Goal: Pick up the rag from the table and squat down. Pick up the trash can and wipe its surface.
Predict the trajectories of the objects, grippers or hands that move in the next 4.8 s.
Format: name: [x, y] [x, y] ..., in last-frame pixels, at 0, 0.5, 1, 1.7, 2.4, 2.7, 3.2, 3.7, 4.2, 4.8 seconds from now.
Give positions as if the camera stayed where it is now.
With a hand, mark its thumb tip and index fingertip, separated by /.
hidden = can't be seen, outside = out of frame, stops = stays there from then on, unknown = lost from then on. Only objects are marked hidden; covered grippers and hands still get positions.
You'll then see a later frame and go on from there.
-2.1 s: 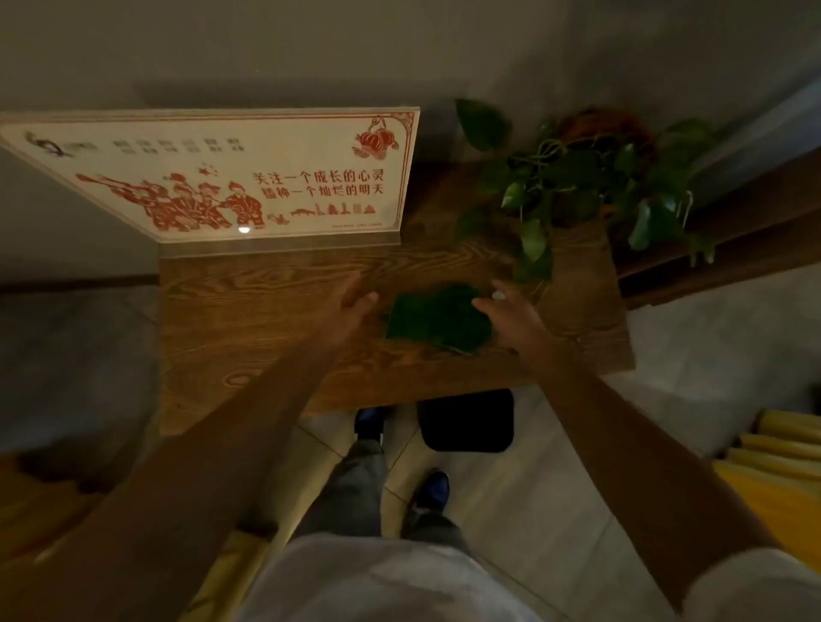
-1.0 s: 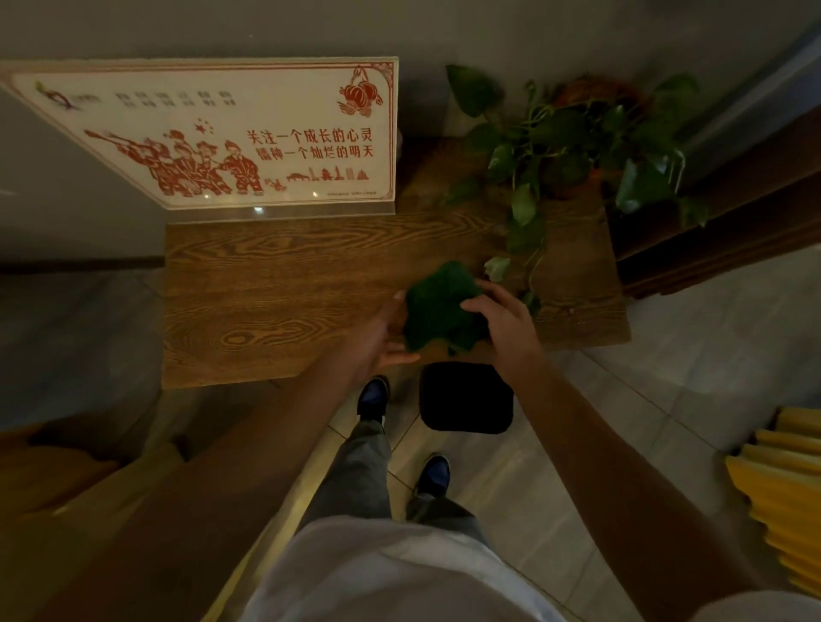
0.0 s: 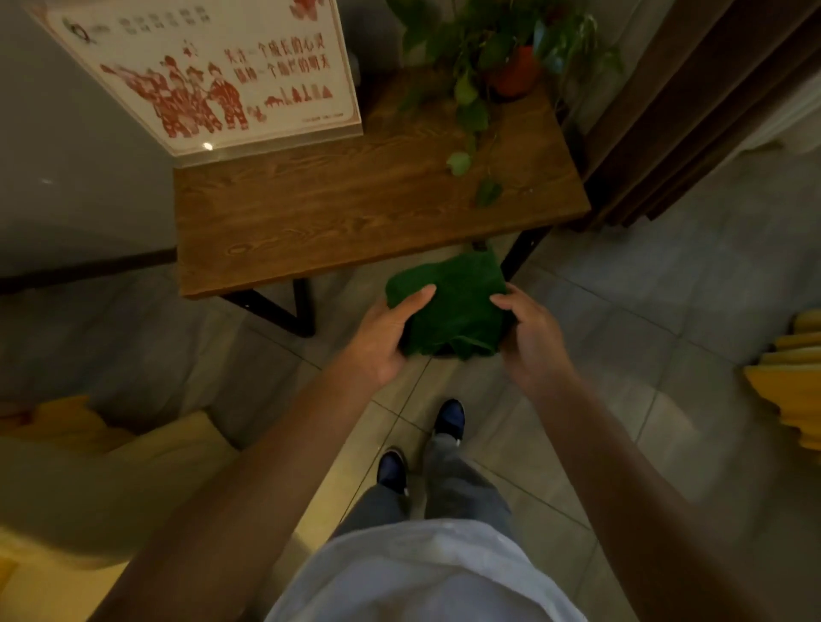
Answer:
green rag: [452, 305] [440, 406] [530, 435] [499, 358] [492, 355] [499, 360] [511, 369] [512, 358] [495, 364] [448, 362]
black trash can: [463, 324] [463, 324] [463, 324] [463, 324] [463, 324] [463, 324] [463, 324] [461, 355] [452, 370] [457, 369]
left hand: [434, 292]/[437, 287] [431, 389]/[430, 381] [501, 432]/[478, 412] [498, 342]/[482, 318] [493, 339]/[488, 324] [502, 349]/[500, 329] [463, 356]/[476, 338] [454, 340]/[463, 327] [430, 350]/[435, 337] [427, 354]/[429, 346]
right hand: [492, 296]/[481, 282] [470, 407]/[449, 402] [538, 432]/[534, 420] [528, 347]/[506, 344] [500, 351]/[495, 342] [514, 357]/[499, 347] [519, 360]/[513, 356] [515, 345]/[519, 335] [501, 351]/[502, 345] [440, 371]/[446, 355]

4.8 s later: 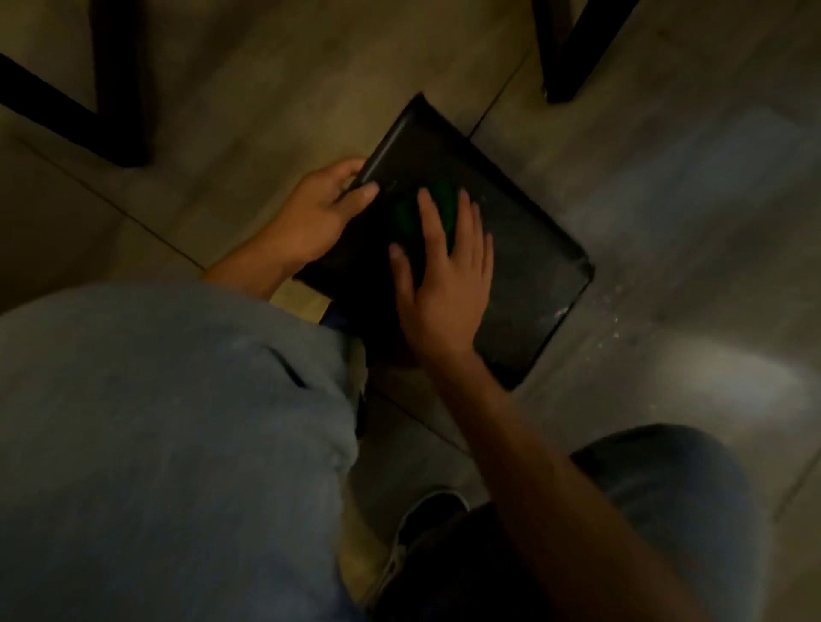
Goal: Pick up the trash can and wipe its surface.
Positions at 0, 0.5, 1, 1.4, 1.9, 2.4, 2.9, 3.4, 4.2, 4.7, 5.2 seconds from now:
green rag: [430, 221] [593, 240] [451, 228] [584, 225] [451, 212] [563, 218] [515, 246] [561, 216] [594, 217] [457, 141] [389, 204]
black trash can: [455, 250] [450, 230] [463, 238] [460, 243] [468, 229] [460, 240] [455, 239] [454, 238] [452, 243] [444, 241] [457, 239]
left hand: [369, 193]/[381, 175] [357, 192]/[367, 179] [363, 199]/[369, 177] [365, 201]/[370, 184] [364, 204]/[369, 179] [366, 204]/[374, 179] [363, 201]/[371, 181] [362, 192]/[368, 171] [352, 190]/[363, 177] [346, 196]/[364, 187] [342, 189]/[355, 183]
right hand: [401, 243]/[426, 199] [588, 224]/[619, 210] [397, 226]/[425, 181] [561, 217]/[592, 191] [411, 211]/[429, 178] [559, 209]/[589, 171] [568, 205]/[596, 180] [541, 224]/[579, 193] [576, 227]/[612, 197] [451, 165]/[466, 126] [367, 232]/[373, 191]

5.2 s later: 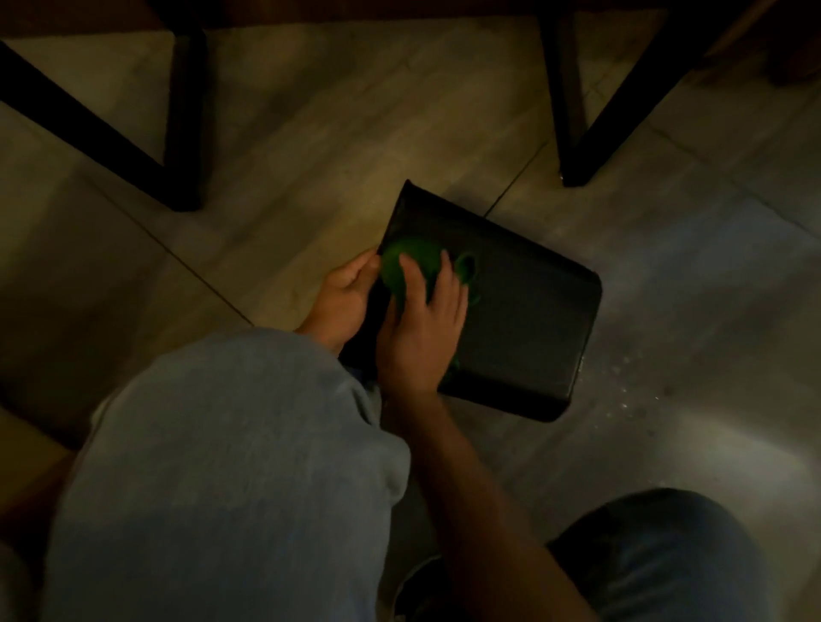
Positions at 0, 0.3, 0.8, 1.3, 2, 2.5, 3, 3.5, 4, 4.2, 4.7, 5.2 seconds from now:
green rag: [421, 272] [532, 231] [421, 276] [559, 335] [578, 280] [612, 320] [534, 263] [622, 307] [624, 329] [634, 322] [595, 295] [554, 270]
black trash can: [477, 305] [474, 307] [478, 313] [473, 306] [486, 286] [488, 281] [465, 271] [473, 272] [467, 310] [469, 319] [467, 320] [474, 319]
left hand: [380, 256]/[390, 250] [384, 256]/[387, 251] [379, 261]/[395, 262] [384, 253]/[394, 250] [393, 249]/[398, 256] [386, 304]/[389, 302] [383, 235]/[400, 257] [384, 217]/[403, 192] [417, 226]/[425, 157] [408, 223]/[406, 171] [399, 239]/[395, 192] [372, 244]/[397, 269]
right hand: [399, 295]/[408, 260] [517, 243]/[536, 218] [400, 301]/[404, 263] [531, 350]/[566, 320] [558, 285]/[591, 260] [609, 318]/[639, 306] [522, 278]/[549, 245] [630, 307]/[636, 294] [650, 317]/[653, 308] [655, 317]/[658, 309] [600, 288]/[612, 293] [533, 270]/[542, 243]

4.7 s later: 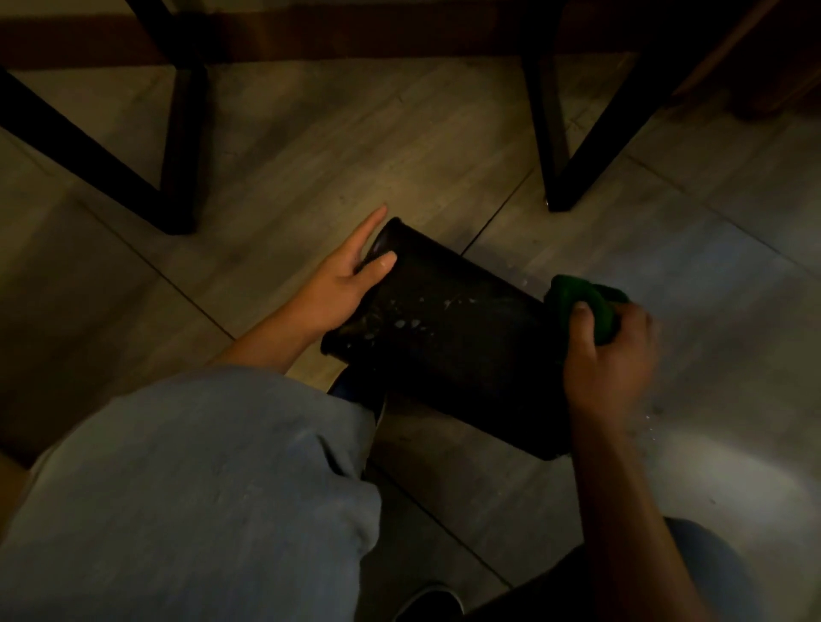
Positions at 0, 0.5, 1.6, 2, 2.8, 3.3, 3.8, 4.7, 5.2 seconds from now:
green rag: [581, 314] [540, 290] [529, 298] [435, 269] [573, 333] [595, 326] [597, 357] [506, 327] [414, 319]
black trash can: [458, 340] [464, 339] [475, 337] [496, 311] [477, 305] [482, 309] [488, 310] [487, 318] [505, 310]
left hand: [390, 260]/[386, 215] [363, 265]/[388, 290] [375, 272]/[385, 299] [380, 263]/[400, 286] [373, 265]/[389, 298] [372, 265]/[392, 295] [379, 261]/[396, 294] [388, 269]/[409, 282] [373, 264]/[413, 293]
right hand: [586, 307]/[598, 312] [520, 290]/[528, 264] [524, 336]/[528, 302] [401, 308]/[405, 269] [519, 363]/[536, 326] [553, 356]/[580, 323] [599, 318]/[608, 303] [494, 336]/[503, 298] [394, 336]/[402, 296]

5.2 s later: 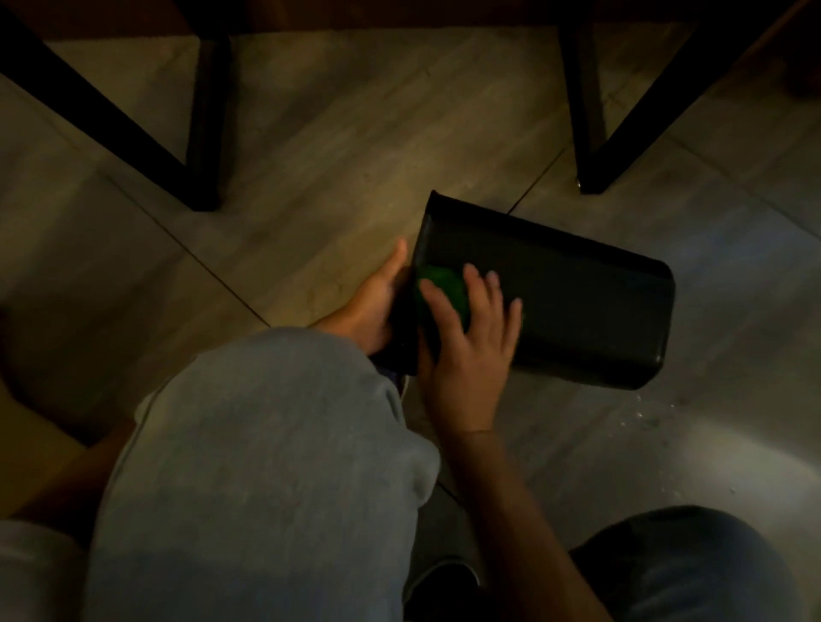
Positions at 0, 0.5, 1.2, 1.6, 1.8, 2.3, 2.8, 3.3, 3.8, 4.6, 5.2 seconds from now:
green rag: [445, 301] [437, 292] [698, 325] [501, 278] [607, 284] [670, 313] [636, 355] [665, 354] [611, 361] [611, 330] [479, 296]
black trash can: [536, 295] [540, 289] [536, 288] [538, 284] [531, 281] [534, 287] [494, 284] [487, 323] [477, 349] [478, 353] [497, 322]
left hand: [403, 244]/[442, 275] [416, 254]/[450, 275] [420, 238]/[425, 242] [425, 246]/[433, 258] [427, 243]/[425, 254] [435, 323]/[422, 295] [477, 161]/[481, 138] [487, 200]/[494, 116] [466, 252]/[475, 182] [417, 284]/[428, 260] [408, 272]/[421, 253]
right hand: [423, 318]/[434, 278] [410, 302]/[416, 265] [696, 318]/[725, 299] [491, 294]/[499, 254] [611, 285]/[621, 247] [684, 299]/[708, 272] [668, 329]/[683, 316] [681, 347]/[706, 327] [604, 362]/[623, 341] [612, 328]/[639, 310] [455, 328]/[461, 293]

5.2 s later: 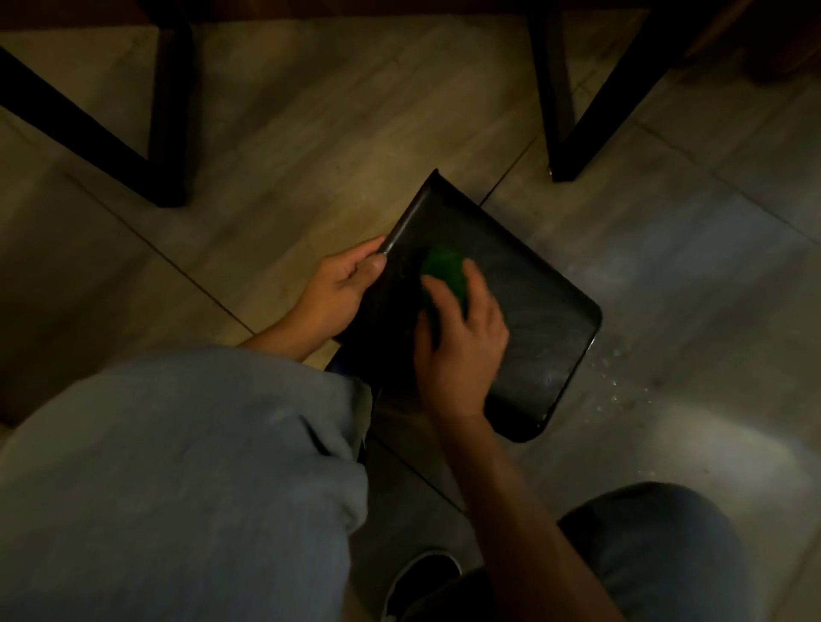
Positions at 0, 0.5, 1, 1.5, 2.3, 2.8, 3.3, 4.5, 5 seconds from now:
green rag: [448, 285] [461, 268] [452, 319] [423, 287] [387, 303] [504, 291] [563, 282] [512, 297] [422, 293]
black trash can: [468, 310] [479, 302] [478, 307] [480, 312] [465, 293] [456, 284] [470, 270] [463, 251] [471, 285]
left hand: [377, 263]/[390, 243] [400, 244]/[412, 248] [396, 246]/[401, 249] [401, 270]/[411, 263] [375, 267]/[383, 275] [369, 256]/[367, 258] [383, 252]/[394, 253] [375, 245]/[366, 215] [383, 259]/[384, 231]
right hand: [425, 317]/[430, 282] [435, 278]/[447, 231] [412, 342]/[429, 309] [397, 317]/[394, 286] [368, 352]/[360, 313] [498, 314]/[502, 278] [547, 298]/[566, 264] [497, 312]/[512, 281] [394, 327]/[399, 287]

